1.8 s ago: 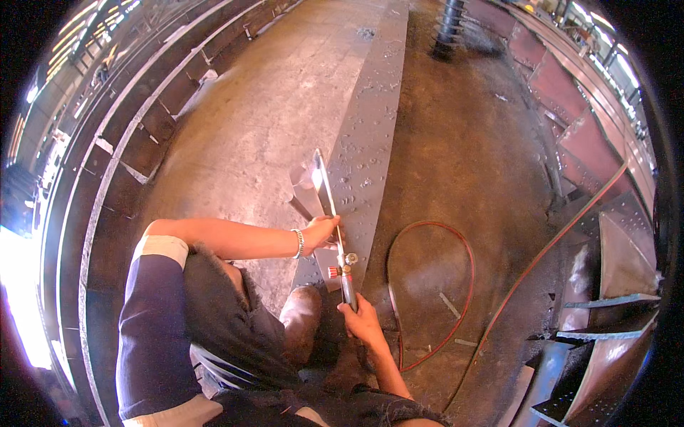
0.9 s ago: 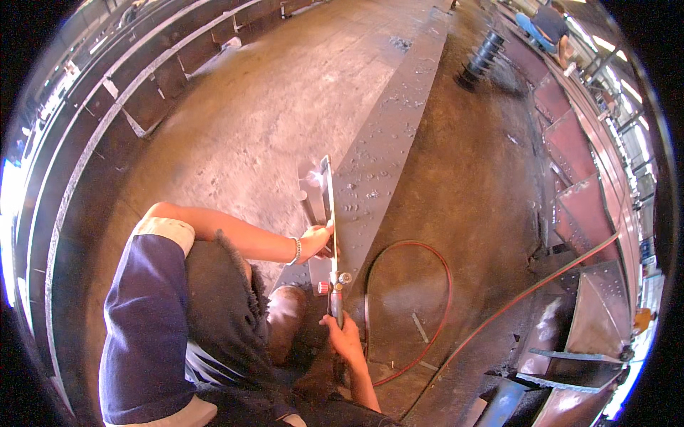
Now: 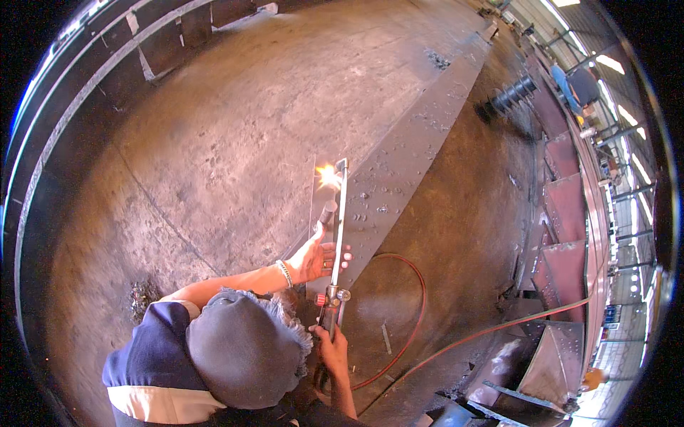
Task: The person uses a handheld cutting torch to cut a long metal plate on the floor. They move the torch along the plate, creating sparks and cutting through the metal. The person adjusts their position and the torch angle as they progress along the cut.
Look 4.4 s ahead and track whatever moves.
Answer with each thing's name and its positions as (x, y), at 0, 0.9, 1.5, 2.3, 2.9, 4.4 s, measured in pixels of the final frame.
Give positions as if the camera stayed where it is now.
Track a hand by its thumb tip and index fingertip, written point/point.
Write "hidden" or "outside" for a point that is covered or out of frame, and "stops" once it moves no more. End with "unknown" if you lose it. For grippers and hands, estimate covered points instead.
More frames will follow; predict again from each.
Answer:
left hand: (321, 224)/(348, 249) (343, 244)/(353, 254) (334, 224)/(357, 255) (332, 222)/(354, 255) (332, 221)/(352, 253) (339, 238)/(351, 253)

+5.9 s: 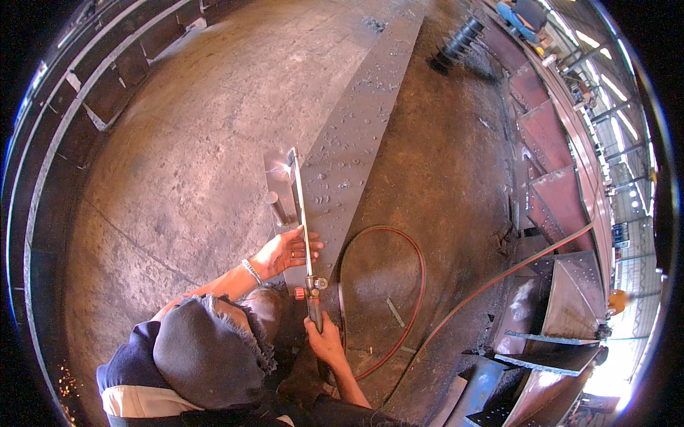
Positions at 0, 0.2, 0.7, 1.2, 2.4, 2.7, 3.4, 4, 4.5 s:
gas cutting torch: (308, 252) (307, 252) (307, 252) (316, 249) (336, 246) (329, 245) (314, 250) (309, 250) (307, 250)
right hand: (307, 319)/(313, 318) (306, 319)/(312, 319) (306, 320)/(312, 317) (310, 320)/(313, 320) (325, 315)/(318, 315) (322, 317)/(316, 316) (311, 321)/(314, 316) stops

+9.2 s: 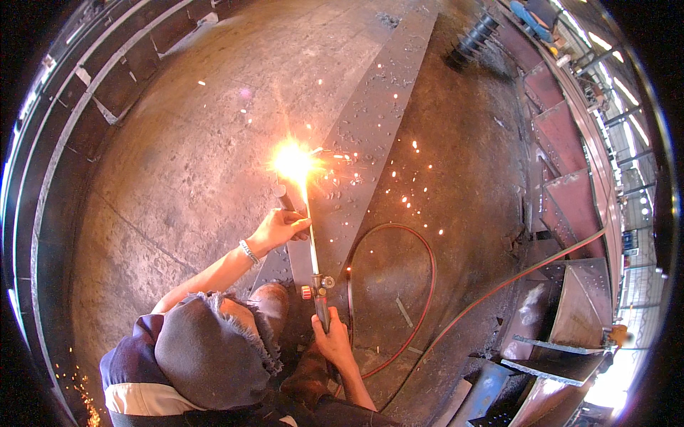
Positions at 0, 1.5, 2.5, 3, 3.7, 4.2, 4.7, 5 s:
left hand: (307, 221)/(307, 225) (296, 202)/(310, 221) stops

